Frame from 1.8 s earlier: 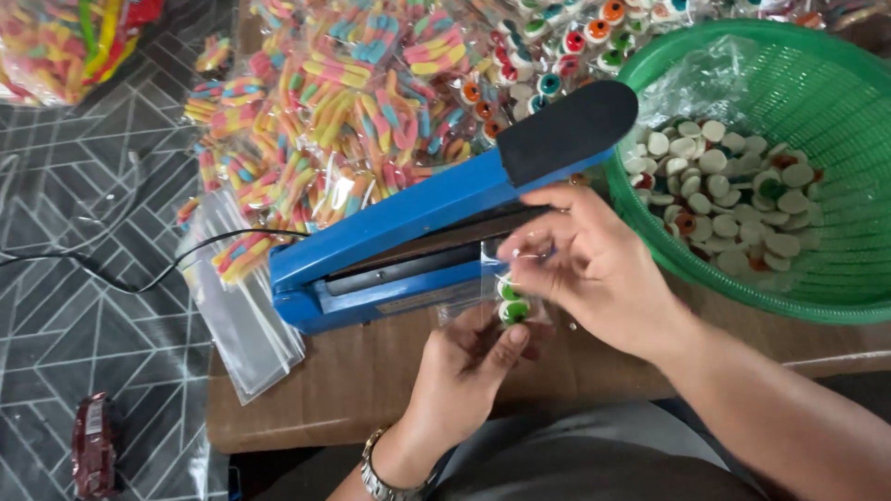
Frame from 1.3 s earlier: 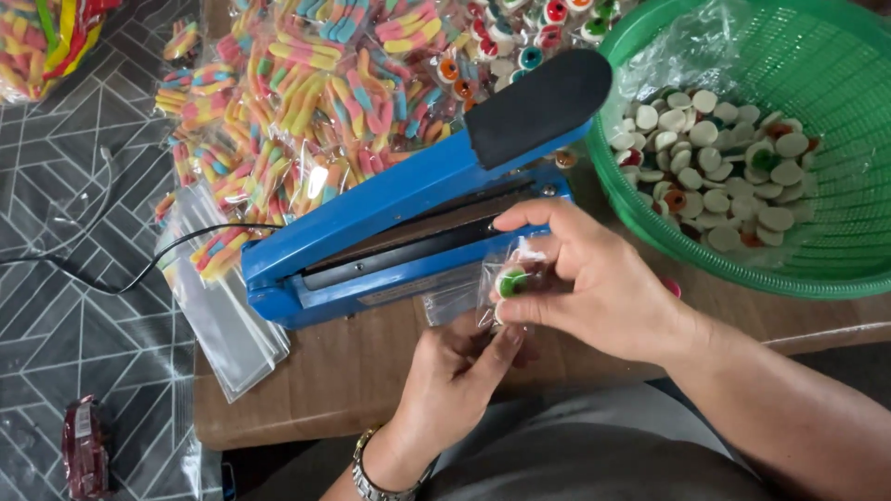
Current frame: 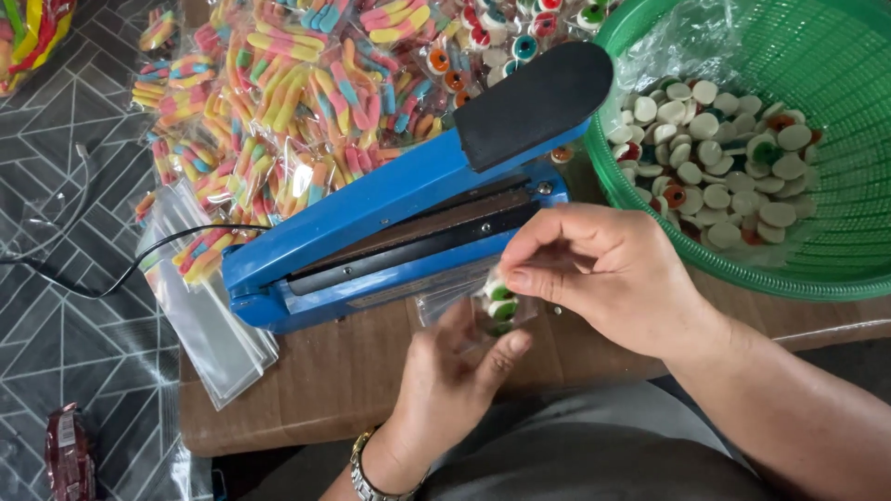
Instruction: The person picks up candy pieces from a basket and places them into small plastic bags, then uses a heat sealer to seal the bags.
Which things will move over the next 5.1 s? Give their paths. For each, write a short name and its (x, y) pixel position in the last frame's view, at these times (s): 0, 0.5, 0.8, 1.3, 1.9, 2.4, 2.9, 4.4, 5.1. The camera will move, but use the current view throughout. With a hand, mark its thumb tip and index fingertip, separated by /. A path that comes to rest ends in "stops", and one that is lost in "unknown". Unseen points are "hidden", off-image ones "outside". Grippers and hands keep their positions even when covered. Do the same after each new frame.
small clear bag of green eyeball candies: (500, 303) (471, 320) (438, 271) (430, 269) (434, 271) (433, 265) (432, 267) stops
blue heat sealer with black-handled lever: (406, 188) (406, 188) (406, 188) (407, 205) (405, 226) (404, 220) (404, 222) (410, 217) (389, 190)
left hand: (522, 339)/(510, 311) (439, 320)/(453, 298) (456, 302)/(465, 304) (448, 291)/(455, 302) (450, 291)/(461, 292) (444, 292)/(475, 290) (448, 290)/(472, 290) (442, 286)/(471, 288) (445, 291)/(466, 285)
right hand: (506, 279)/(505, 265) (478, 277)/(490, 241) (484, 234)/(479, 222) (408, 94)/(441, 34) (465, 115)/(468, 111) (472, 121)/(462, 112) (470, 124)/(459, 106) (480, 117)/(472, 128) (467, 314)/(457, 240)

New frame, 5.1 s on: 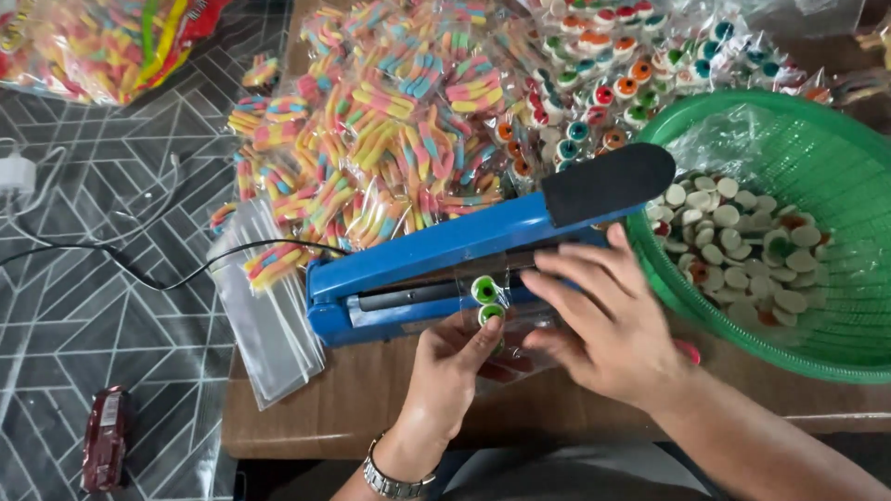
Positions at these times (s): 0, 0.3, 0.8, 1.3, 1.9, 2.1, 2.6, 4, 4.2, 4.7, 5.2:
small clear bag of green eyeball candies: (487, 302) (487, 299) (486, 295) (539, 315) (624, 328) (630, 332) (611, 343) (613, 361) (615, 367) hidden hidden
left hand: (500, 320)/(516, 318) (498, 316)/(503, 341) (492, 308)/(515, 312) (549, 345)/(564, 335) (613, 367)/(620, 362) (627, 366)/(632, 359) (618, 370)/(626, 383) (616, 404)/(620, 389) (620, 416)/(618, 394) (603, 421)/(607, 387) (535, 370)/(529, 353)
right hand: (532, 337)/(528, 275) (497, 348)/(480, 259) (494, 247)/(498, 237) (551, 305)/(559, 254) (617, 338)/(631, 267) (627, 331)/(642, 267) (610, 359)/(610, 282) (614, 356)/(610, 290) (626, 372)/(612, 300) (847, 69)/(864, 70) (740, 340)/(709, 319)

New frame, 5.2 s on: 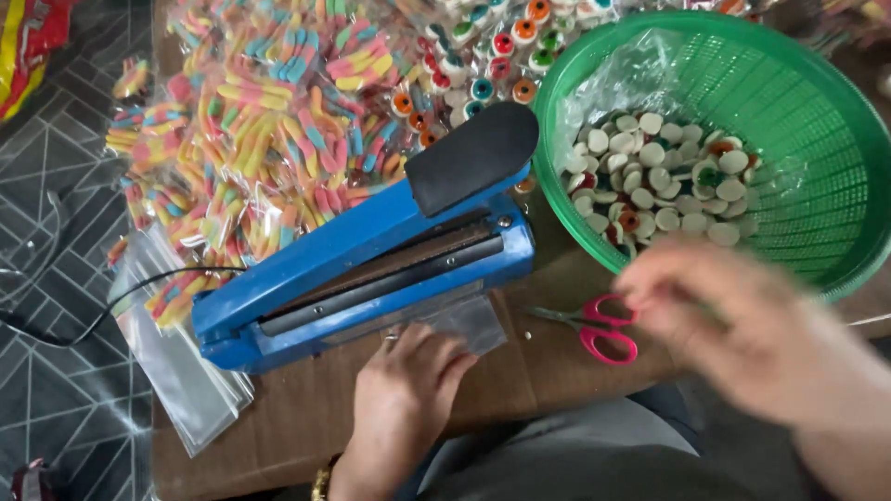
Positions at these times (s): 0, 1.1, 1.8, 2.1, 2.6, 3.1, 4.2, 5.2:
blue heat sealer with black-handled lever: (362, 234) (362, 234) (362, 234) (362, 234) (362, 234) (371, 240) (377, 256) (372, 255)
small clear plastic bag: (452, 328) (502, 335) (540, 308) (508, 345) (421, 324) (391, 314) (399, 309) (398, 304)
left hand: (472, 362)/(462, 346) (514, 399)/(492, 306) (509, 359)/(510, 373) (507, 405)/(489, 310) (427, 354)/(454, 367) (392, 319)/(425, 329) (413, 319)/(436, 317) (407, 314)/(440, 315)
right hand: (654, 306)/(624, 286) (554, 340)/(548, 345) (596, 294)/(583, 308) (556, 313)/(554, 322) (490, 282)/(479, 273) (376, 146)/(414, 88) (421, 182)/(432, 180) (413, 177)/(438, 183)

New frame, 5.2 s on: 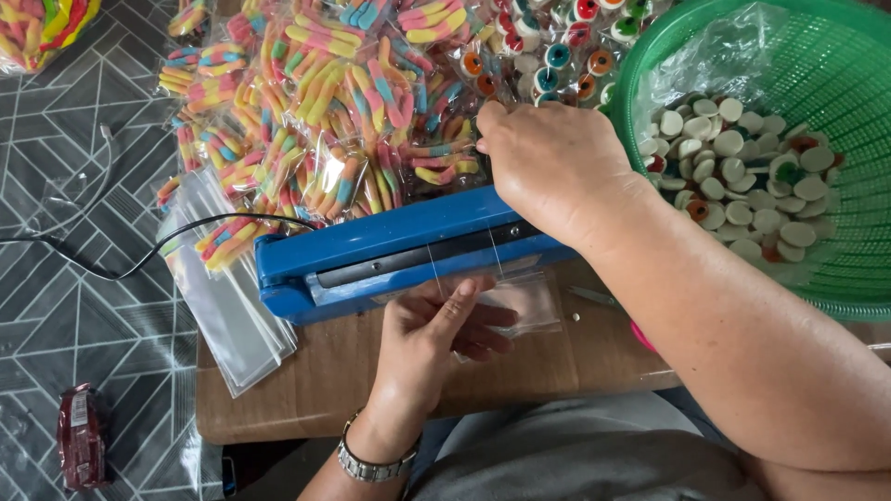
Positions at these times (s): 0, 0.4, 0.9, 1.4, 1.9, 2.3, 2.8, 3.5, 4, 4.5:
blue heat sealer with black-handled lever: (432, 220) (434, 220) (445, 193) stops
small clear plastic bag: (468, 269) (469, 274) (469, 277) (454, 281) (466, 277) (497, 265) (537, 297) (608, 334) (671, 275) (654, 284)
orange eyeball candy: (696, 210) (696, 210) (696, 210) (696, 210) (696, 210) (696, 210) (696, 210) (696, 210) (709, 208) (728, 205)
left hand: (472, 281)/(500, 287) (470, 280)/(498, 286) (471, 281)/(498, 287) (465, 278)/(491, 296) (466, 276)/(481, 261) (508, 291)/(515, 288) (556, 316)/(559, 300) (598, 326)/(607, 322) (676, 247)/(680, 258) (651, 259)/(661, 245)
right hand: (486, 142)/(510, 152) (492, 136)/(513, 149) (516, 291)/(509, 261) (440, 340)/(433, 225) (499, 316)/(506, 244) (572, 329)/(569, 268) (693, 317)/(651, 272) (743, 294)/(699, 276) (734, 225)/(688, 192) (762, 215)/(721, 178)

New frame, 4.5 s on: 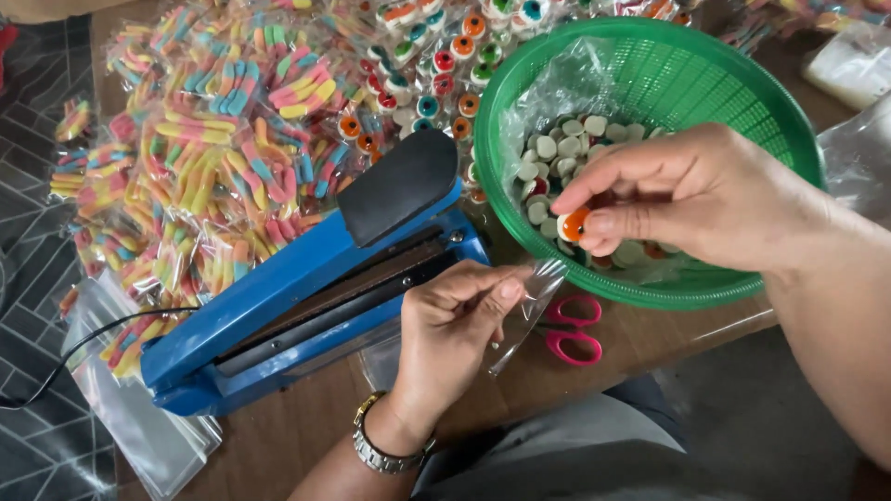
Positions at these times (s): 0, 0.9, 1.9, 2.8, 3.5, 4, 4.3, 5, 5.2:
small clear plastic bag: (525, 309) (529, 331) (522, 363) (511, 325) (515, 325) (519, 316) (513, 314) (525, 326) (526, 329)
orange eyeball candy: (574, 224) (516, 274) (521, 319) hidden (520, 301) (523, 298) (516, 297) (524, 320) hidden
orange eyeball candy: hidden hidden hidden hidden (597, 200) (524, 268) (527, 276) (532, 289) (530, 299)
left hand: (515, 287)/(527, 271) (531, 306)/(531, 277) (543, 341)/(539, 312) (519, 306)/(514, 271) (523, 310)/(514, 266) (527, 310)/(499, 245) (524, 306)/(495, 247) (552, 339)/(554, 314) (544, 326)/(552, 314)
right hand: (594, 232)/(558, 203) (526, 280)/(521, 265) (533, 319)/(533, 319) (606, 166)/(593, 161) (589, 195)/(578, 193) (524, 275)/(523, 262) (536, 290)/(516, 263) (534, 306)/(533, 288) (539, 313)/(513, 290)

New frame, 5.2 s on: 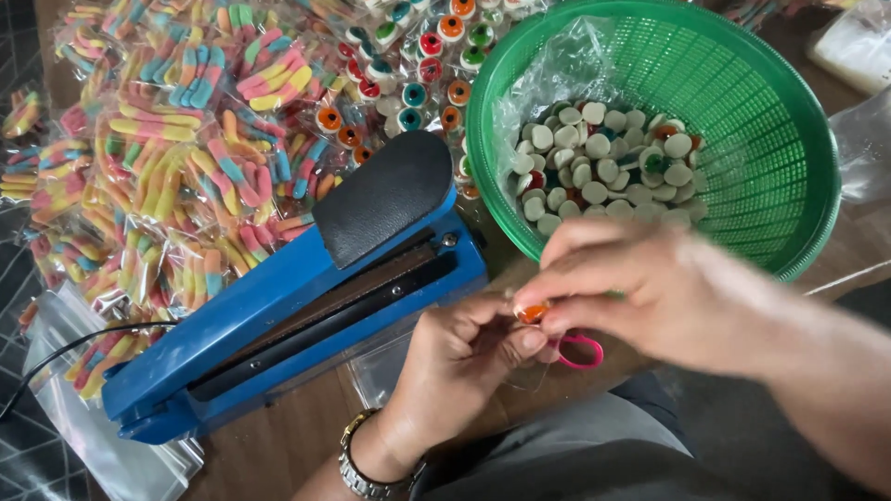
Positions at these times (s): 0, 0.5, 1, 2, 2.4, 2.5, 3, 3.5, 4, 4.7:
small clear plastic bag: (526, 344) (528, 329) (525, 331) (515, 326) (511, 333) (510, 336) (510, 343) (518, 331) (509, 321) (517, 319)
orange eyeball candy: (530, 312) (525, 302) (526, 304) (513, 301) (512, 307) (512, 309) (510, 317) (518, 312) (522, 317) (526, 326)
orange eyeball candy: hidden hidden (651, 185) (516, 282) (516, 296) (515, 295) (503, 294) (504, 293) (498, 292) (528, 292)
left hand: (545, 340)/(554, 324) (532, 320)/(540, 313) (535, 327)/(544, 310) (522, 315)/(531, 296) (524, 317)/(528, 307) (524, 318)/(534, 303) (532, 332)/(517, 280) (534, 333)/(529, 322) (524, 320)/(527, 299) (527, 340)/(541, 329)
right hand: (541, 328)/(512, 303) (705, 156)/(706, 157) (660, 207)/(650, 165) (535, 289)/(515, 279) (530, 293)/(517, 287) (531, 295)/(522, 285) (520, 299)/(505, 289) (520, 322)/(509, 296) (508, 317)/(485, 287) (513, 320)/(521, 296)

